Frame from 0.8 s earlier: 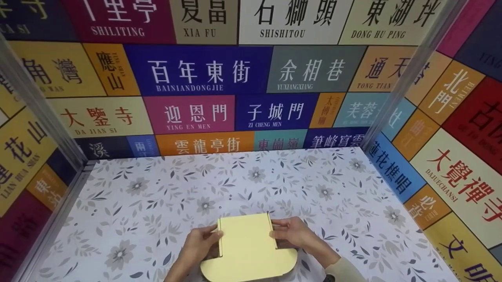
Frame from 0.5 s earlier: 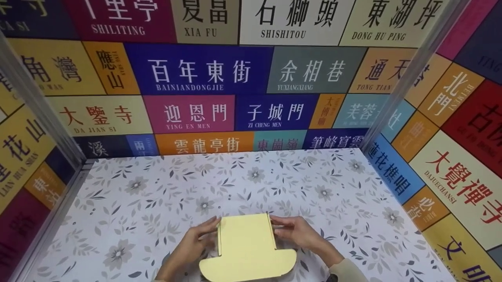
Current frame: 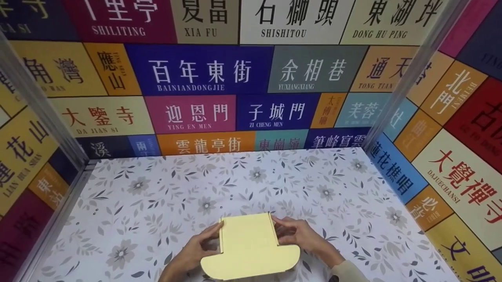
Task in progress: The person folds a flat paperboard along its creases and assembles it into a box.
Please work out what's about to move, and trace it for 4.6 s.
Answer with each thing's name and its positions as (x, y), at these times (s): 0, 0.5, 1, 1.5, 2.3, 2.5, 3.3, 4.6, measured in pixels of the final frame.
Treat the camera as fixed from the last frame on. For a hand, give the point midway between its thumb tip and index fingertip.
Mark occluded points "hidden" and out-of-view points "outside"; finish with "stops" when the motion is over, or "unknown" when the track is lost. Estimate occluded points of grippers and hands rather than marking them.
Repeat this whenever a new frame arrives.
yellow paperboard box: (249, 245) (251, 231) (251, 228) (249, 226) stops
left hand: (229, 233) (230, 217) (230, 219) (234, 223) (214, 217) (215, 214) (225, 222) (229, 225)
right hand: (279, 224) (280, 215) (284, 212) (281, 215) (294, 209) (287, 209) (279, 217) (278, 218)

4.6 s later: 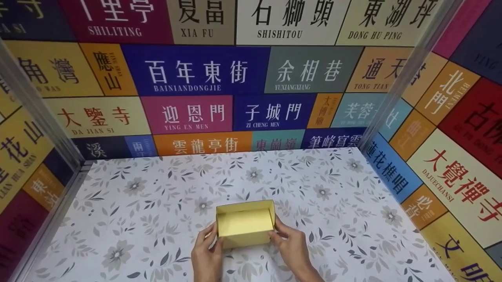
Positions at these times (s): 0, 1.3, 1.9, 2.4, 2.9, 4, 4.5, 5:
left hand: (226, 225) (221, 219) (223, 214) (224, 220) (223, 221) (228, 215) stops
right hand: (275, 218) (280, 209) (276, 205) (275, 209) (275, 211) (274, 208) (273, 213) (273, 212)

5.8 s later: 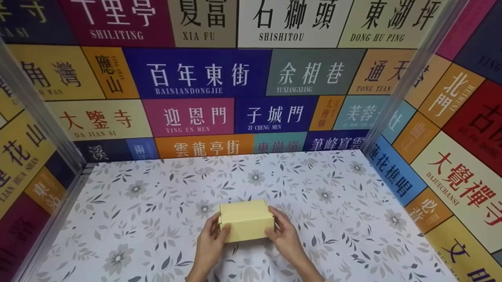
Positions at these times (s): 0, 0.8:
left hand: (230, 214) (223, 222)

